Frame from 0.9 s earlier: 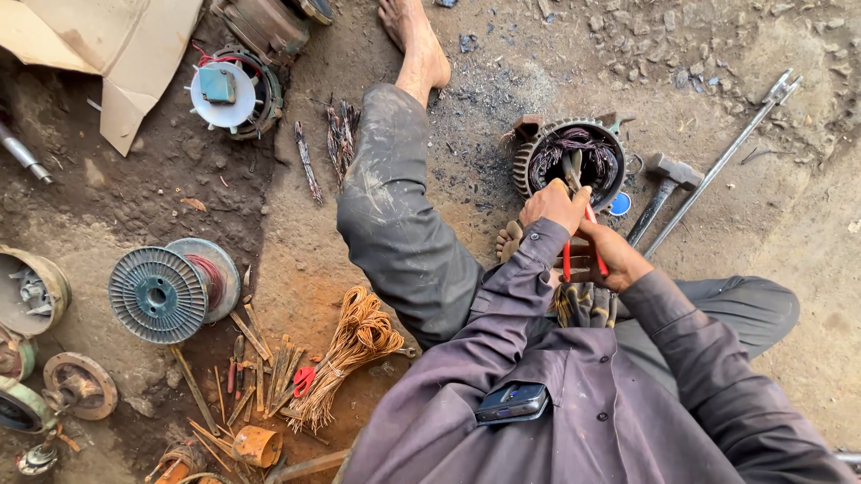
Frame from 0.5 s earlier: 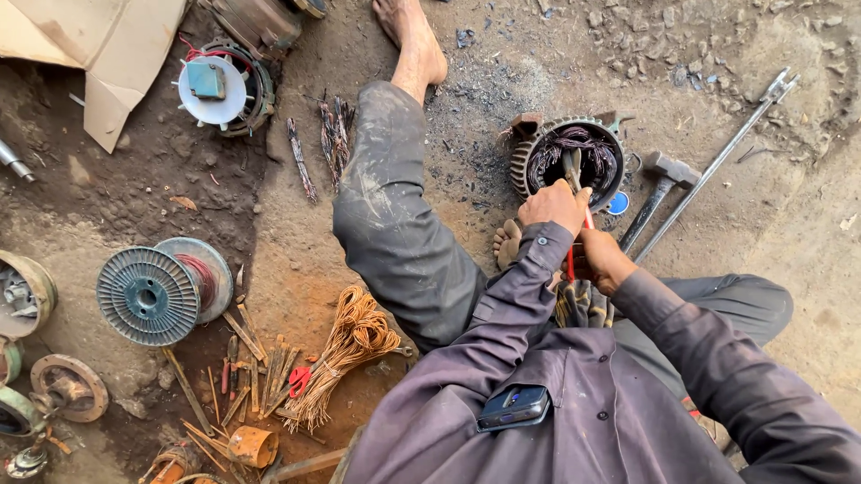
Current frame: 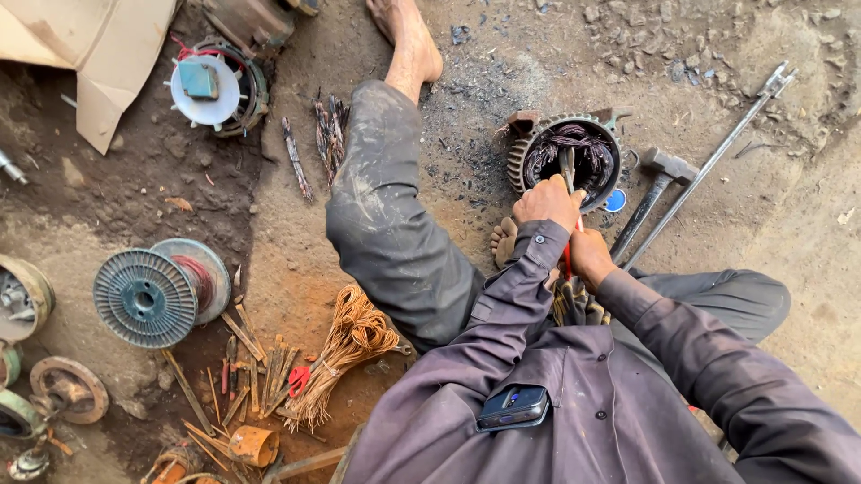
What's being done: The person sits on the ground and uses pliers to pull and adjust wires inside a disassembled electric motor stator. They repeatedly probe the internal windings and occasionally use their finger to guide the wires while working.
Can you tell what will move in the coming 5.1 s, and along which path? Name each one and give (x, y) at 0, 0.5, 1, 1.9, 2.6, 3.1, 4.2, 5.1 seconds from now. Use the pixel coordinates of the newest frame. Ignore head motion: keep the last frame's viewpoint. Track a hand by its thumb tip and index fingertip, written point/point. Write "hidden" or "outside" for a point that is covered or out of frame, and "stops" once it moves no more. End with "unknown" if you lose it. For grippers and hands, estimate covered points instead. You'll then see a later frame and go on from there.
red-handled pliers: (570, 206) (592, 200) (589, 210) (570, 212) (570, 211) (567, 211) (606, 258) (628, 251)
left hand: (583, 194)/(558, 194) (593, 186)/(557, 180) (606, 190)/(577, 202) (582, 195)/(547, 197) (577, 188)/(550, 190) (582, 190)/(549, 186) (572, 172)/(562, 138) (600, 190)/(585, 148)
right hand: (568, 225)/(558, 243) (592, 229)/(600, 239) (585, 235)/(583, 254) (559, 239)/(547, 255) (561, 234)/(552, 243) (554, 230)/(548, 242) (592, 301)/(579, 294) (609, 293)/(613, 284)

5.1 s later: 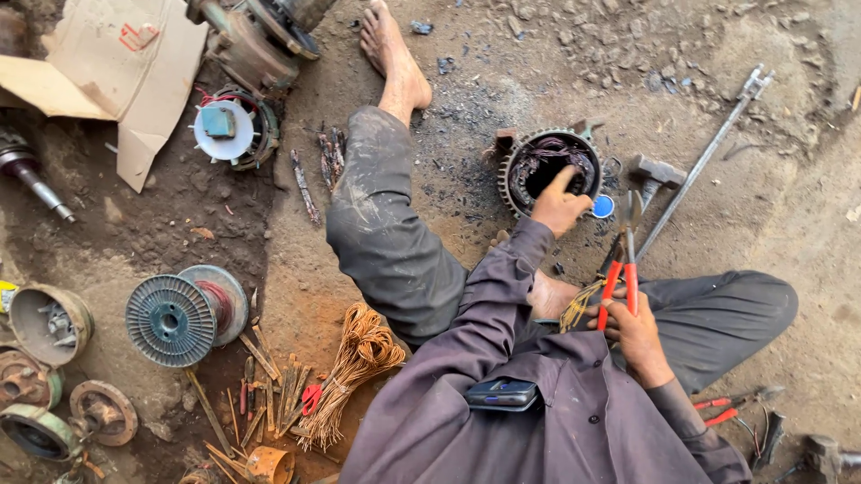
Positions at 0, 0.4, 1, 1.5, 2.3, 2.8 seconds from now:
red-handled pliers: (627, 258) (637, 254) (604, 251) (608, 250) (575, 249) (565, 238)
left hand: (591, 199)/(574, 160) (554, 168)/(548, 150) (542, 168)/(549, 154) (561, 166)/(560, 159) (539, 144)/(557, 114) (539, 151)/(544, 146)
right hand: (611, 301)/(615, 292) (620, 300)/(623, 289) (600, 294)/(610, 277) (601, 293)/(599, 280) (576, 287)/(578, 275) (560, 271)/(555, 264)

